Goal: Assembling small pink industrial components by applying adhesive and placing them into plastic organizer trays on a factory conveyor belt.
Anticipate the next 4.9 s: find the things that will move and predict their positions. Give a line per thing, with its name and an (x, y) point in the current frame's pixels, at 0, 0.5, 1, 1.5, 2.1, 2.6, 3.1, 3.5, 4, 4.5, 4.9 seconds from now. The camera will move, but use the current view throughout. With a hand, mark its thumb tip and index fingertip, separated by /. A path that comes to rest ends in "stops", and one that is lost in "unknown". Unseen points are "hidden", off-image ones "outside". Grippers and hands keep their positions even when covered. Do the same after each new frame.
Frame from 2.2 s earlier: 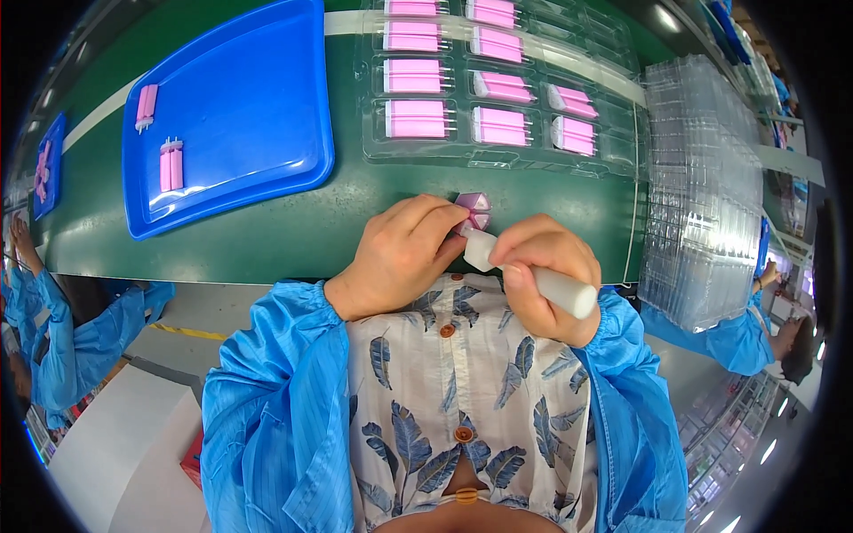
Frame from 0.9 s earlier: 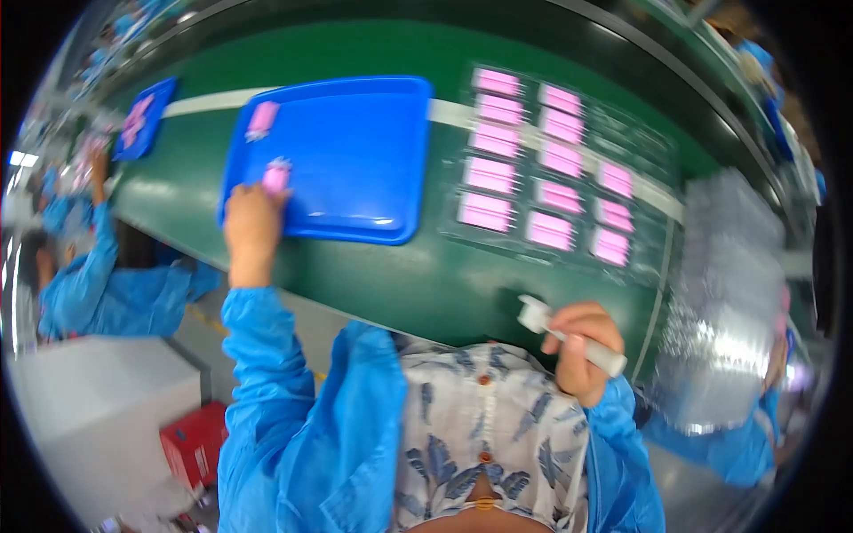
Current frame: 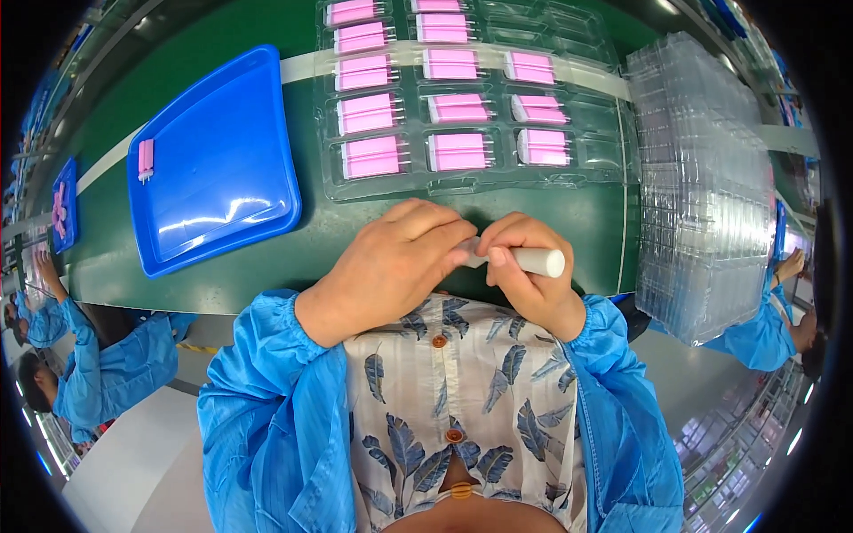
white glue bottle: (520, 259) (535, 269) (525, 280) (520, 302) (513, 319) (503, 315) (495, 306) (561, 297) (554, 296) (474, 302) (492, 314)
pink component bundle: (468, 248) (454, 253) (459, 250) (458, 248) (457, 245) (459, 243) (459, 242) (471, 187) (499, 31) (509, 33) (509, 33)
pink component bundle: (145, 159) (145, 159) (145, 159) (145, 159) (145, 159) (145, 159) (145, 159) (145, 159) (145, 159) (147, 152) (164, 152)
left hand: (456, 255)/(469, 223) (451, 268)/(456, 235) (454, 266)/(462, 235) (443, 266)/(445, 244) (446, 275)/(442, 251) (441, 267)/(444, 246) (443, 268)/(449, 232) (464, 211)/(485, 162) (446, 61)/(460, 33) (149, 161)/(143, 164) (178, 162)/(163, 147)
right hand: (485, 254)/(490, 251) (517, 256)/(525, 260) (497, 270)/(512, 277) (496, 296)/(505, 299) (477, 311)/(491, 309) (466, 309)/(480, 307) (463, 300)/(474, 297) (541, 292)/(545, 292) (554, 291)/(544, 285) (451, 296)/(459, 296) (461, 307)/(470, 306)

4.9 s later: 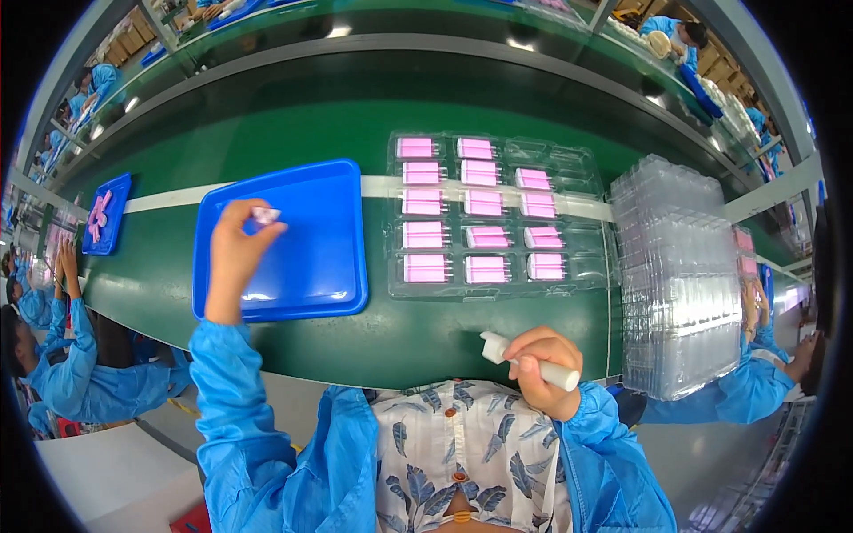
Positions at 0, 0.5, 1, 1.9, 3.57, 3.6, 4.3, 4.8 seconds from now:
white glue bottle: (530, 362) (562, 349) (542, 344) (542, 356) (589, 349) (591, 350) (491, 315) (457, 280)
pink component bundle: (265, 216) (488, 325) (487, 328) (490, 327) (520, 149) (517, 146) (517, 146) hidden
left hand: (277, 229)/(267, 211) (491, 334)/(491, 317) (493, 336)/(491, 317) (484, 343)/(484, 324) (534, 166)/(534, 156) (536, 172)/(536, 163) (408, 345)/(408, 339) (402, 326)/(406, 323)
right hand: (511, 360)/(517, 358) (551, 340)/(553, 346) (522, 337)/(531, 339) (523, 348)/(528, 350) (578, 347)/(578, 344) (576, 348)/(579, 345) (488, 330)/(495, 306) (473, 292)/(474, 273)

